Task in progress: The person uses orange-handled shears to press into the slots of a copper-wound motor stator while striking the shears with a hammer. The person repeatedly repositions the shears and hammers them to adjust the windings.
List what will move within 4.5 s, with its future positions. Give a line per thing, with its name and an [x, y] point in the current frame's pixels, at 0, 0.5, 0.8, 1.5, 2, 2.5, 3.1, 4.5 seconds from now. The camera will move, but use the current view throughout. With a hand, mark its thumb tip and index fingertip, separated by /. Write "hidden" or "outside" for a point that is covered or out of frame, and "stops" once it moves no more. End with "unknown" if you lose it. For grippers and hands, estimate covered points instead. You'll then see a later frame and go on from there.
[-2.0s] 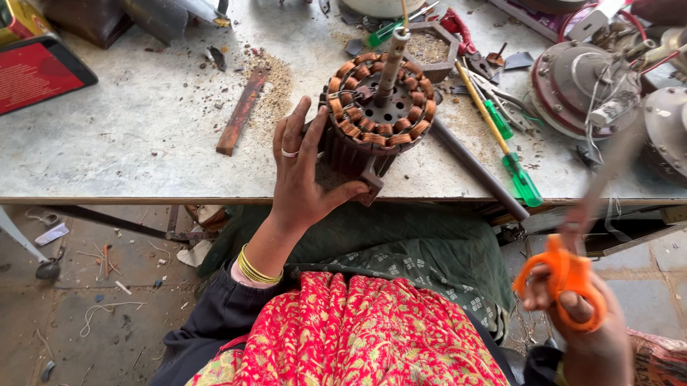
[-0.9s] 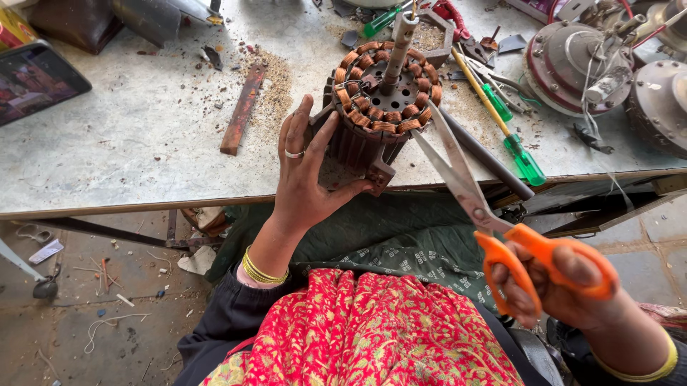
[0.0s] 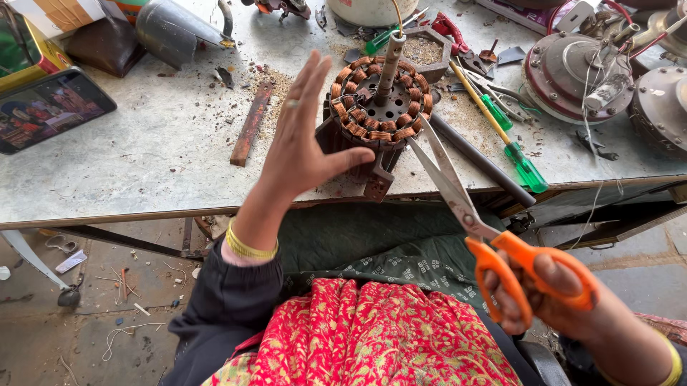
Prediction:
orange-handled shears: [472, 223] [420, 225] [441, 213] [434, 218] [394, 227] [393, 233] [389, 227] [346, 215]
copper-wound motor stator: [381, 99] [386, 98] [388, 94] [382, 107] [382, 107] [381, 103] [388, 105] [417, 107]
left hand: [372, 157]/[324, 67] [383, 156]/[350, 64] [389, 152]/[358, 63] [392, 182]/[350, 94] [415, 340]/[454, 339] [400, 337]/[423, 334] [378, 321]/[387, 315] [248, 295]/[270, 261]
right hand: [549, 259]/[491, 278] [463, 269]/[408, 286] [489, 267]/[435, 275] [471, 271]/[434, 254] [423, 298]/[402, 272] [402, 158]/[407, 101] [397, 168]/[416, 91] [416, 142]/[414, 125]

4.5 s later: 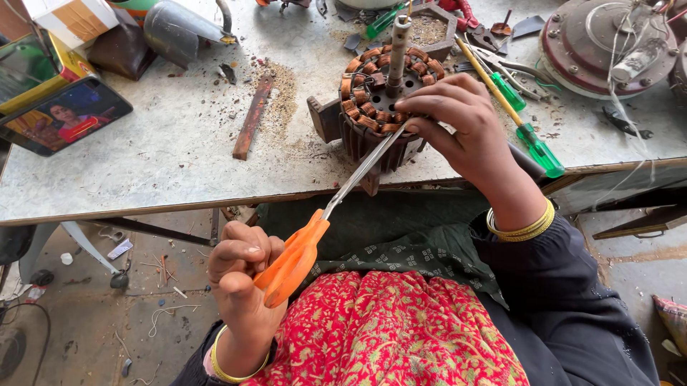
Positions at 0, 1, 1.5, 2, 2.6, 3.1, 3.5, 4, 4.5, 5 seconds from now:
orange-handled shears: [333, 206] [306, 206] [311, 192] [328, 208] [286, 190] [305, 195] [294, 190] [311, 200] [314, 198] [298, 189]
copper-wound motor stator: [393, 89] [381, 96] [393, 96] [394, 92] [395, 92] [396, 92] [399, 89] [395, 92] [394, 90] [398, 86]
left hand: [232, 287]/[258, 254] [248, 260]/[245, 241] [213, 233]/[222, 214] [259, 287]/[265, 256] [236, 234]/[228, 221] [234, 248]/[226, 234] [228, 236]/[225, 225] [244, 263]/[234, 235] [270, 268]/[229, 230] [261, 257]/[254, 223]
right hand: [409, 126]/[406, 108] [397, 140]/[400, 100] [400, 148]/[407, 94] [403, 151]/[418, 88] [392, 153]/[418, 100] stops

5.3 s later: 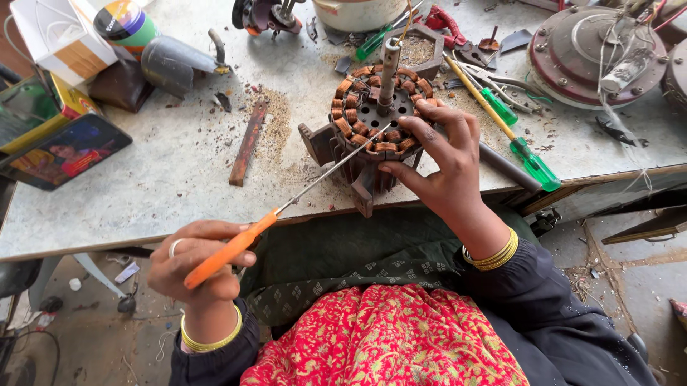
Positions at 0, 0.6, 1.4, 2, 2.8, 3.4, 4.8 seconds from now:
orange-handled shears: [284, 208] [297, 212] [291, 209] [312, 224] [305, 219] [300, 221] [269, 252]
claw hammer: [495, 161] [495, 161] [495, 161] [495, 161] [495, 161] [495, 161] [435, 149]
left hand: [223, 284]/[224, 248] [232, 280]/[229, 250] [204, 290]/[194, 239] [236, 314]/[206, 273] [246, 324]/[199, 257] [193, 311]/[206, 251] [176, 339]/[242, 319]
right hand: [384, 167]/[404, 120] [381, 166]/[400, 121] [380, 169]/[399, 121] [379, 169]/[399, 122] [381, 169]/[402, 123] [415, 175]/[448, 112] [479, 199]/[478, 152]

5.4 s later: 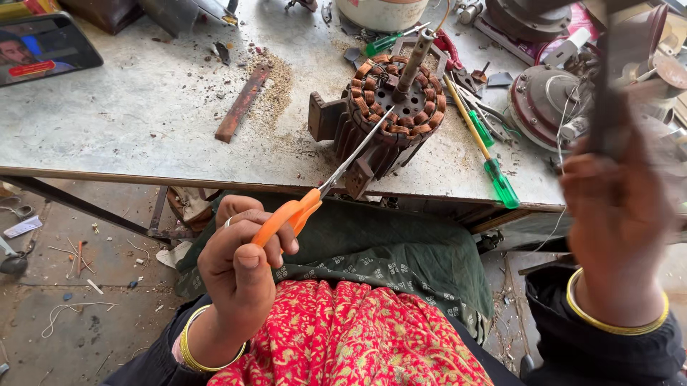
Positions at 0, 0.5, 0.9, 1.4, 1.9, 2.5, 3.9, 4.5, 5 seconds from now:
orange-handled shears: [325, 188] [333, 184] [339, 179] [336, 173] [346, 167] [338, 170] stops
claw hammer: [610, 91] [598, 117] [653, 145] [477, 121] [600, 145] [451, 116] [648, 128] [451, 130] [452, 128]
left hand: [252, 245]/[276, 260] [248, 242]/[265, 261] [254, 231]/[264, 253] [245, 227]/[259, 234] [266, 214]/[252, 178] [263, 214]/[261, 189] [264, 247]/[269, 209] [275, 233]/[273, 207] [284, 233]/[279, 209]
right hand: [552, 176]/[570, 135] [502, 174]/[503, 136] [579, 178]/[566, 155] [478, 192]/[485, 151] [527, 177]/[550, 138] [486, 197]/[484, 160] [549, 191]/[560, 165] [467, 189]/[468, 146] [452, 185]/[455, 138]

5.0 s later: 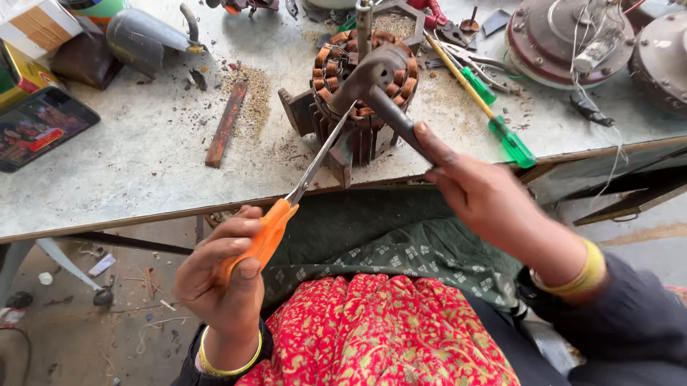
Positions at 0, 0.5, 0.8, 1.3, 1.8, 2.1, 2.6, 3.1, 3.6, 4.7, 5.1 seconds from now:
orange-handled shears: [297, 193] [289, 196] [287, 192] [284, 200] [299, 205] [274, 196] [277, 201] [261, 172] [229, 241] [241, 202] [191, 174]
claw hammer: [397, 120] [441, 107] [435, 108] [433, 109] [435, 110] [436, 108] [433, 106] [436, 108] [437, 106] [467, 118] [449, 118]
left hand: [253, 264]/[246, 242] [215, 255]/[218, 218] [187, 227]/[205, 203] [237, 250]/[216, 221] [299, 277]/[299, 276] [228, 257]/[215, 226] [272, 267]/[253, 246] [132, 195]/[177, 183] [98, 310]/[125, 286] [92, 255]/[122, 231] [72, 240]/[97, 230]
right hand: [424, 174]/[412, 126] [463, 163]/[464, 118] [456, 169]/[459, 123] [453, 169]/[457, 123] [453, 168]/[457, 123] [453, 168]/[458, 122] [453, 165]/[458, 119] [454, 165]/[461, 120] [454, 166]/[459, 120] [471, 173]/[483, 131] [465, 159]/[470, 117]

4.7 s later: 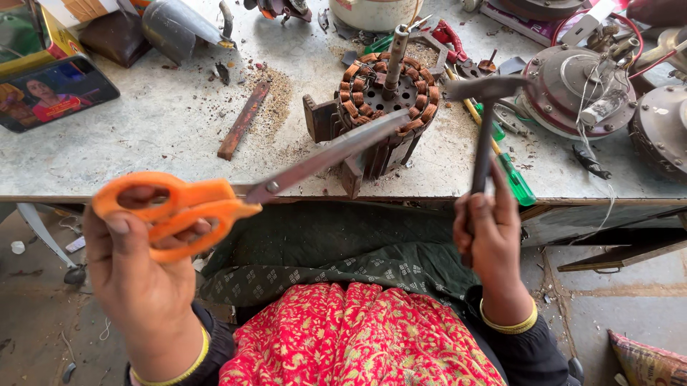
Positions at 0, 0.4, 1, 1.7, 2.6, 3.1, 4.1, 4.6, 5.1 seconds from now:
orange-handled shears: [265, 190] [220, 155] [235, 170] [261, 182] [264, 176] [255, 173] [259, 176] [288, 202] [306, 191]
claw hammer: [484, 145] [467, 142] [467, 166] [467, 166] [467, 166] [467, 166] [467, 166] [467, 166] hidden
left hand: [114, 219]/[145, 200] [93, 201]/[117, 196] [130, 201]/[157, 186] [192, 230]/[206, 205] [178, 218]/[200, 199] [154, 206]/[177, 193] [152, 213]/[176, 201] [173, 252]/[186, 231] [221, 237]/[234, 216]
right hand: [481, 197]/[496, 160] [475, 184]/[486, 145] [349, 207]/[341, 183] [344, 200]/[341, 187] [349, 191]/[342, 183] [355, 197]/[344, 189] [360, 196]/[347, 186] [405, 165]/[408, 154] [435, 116]/[450, 68]

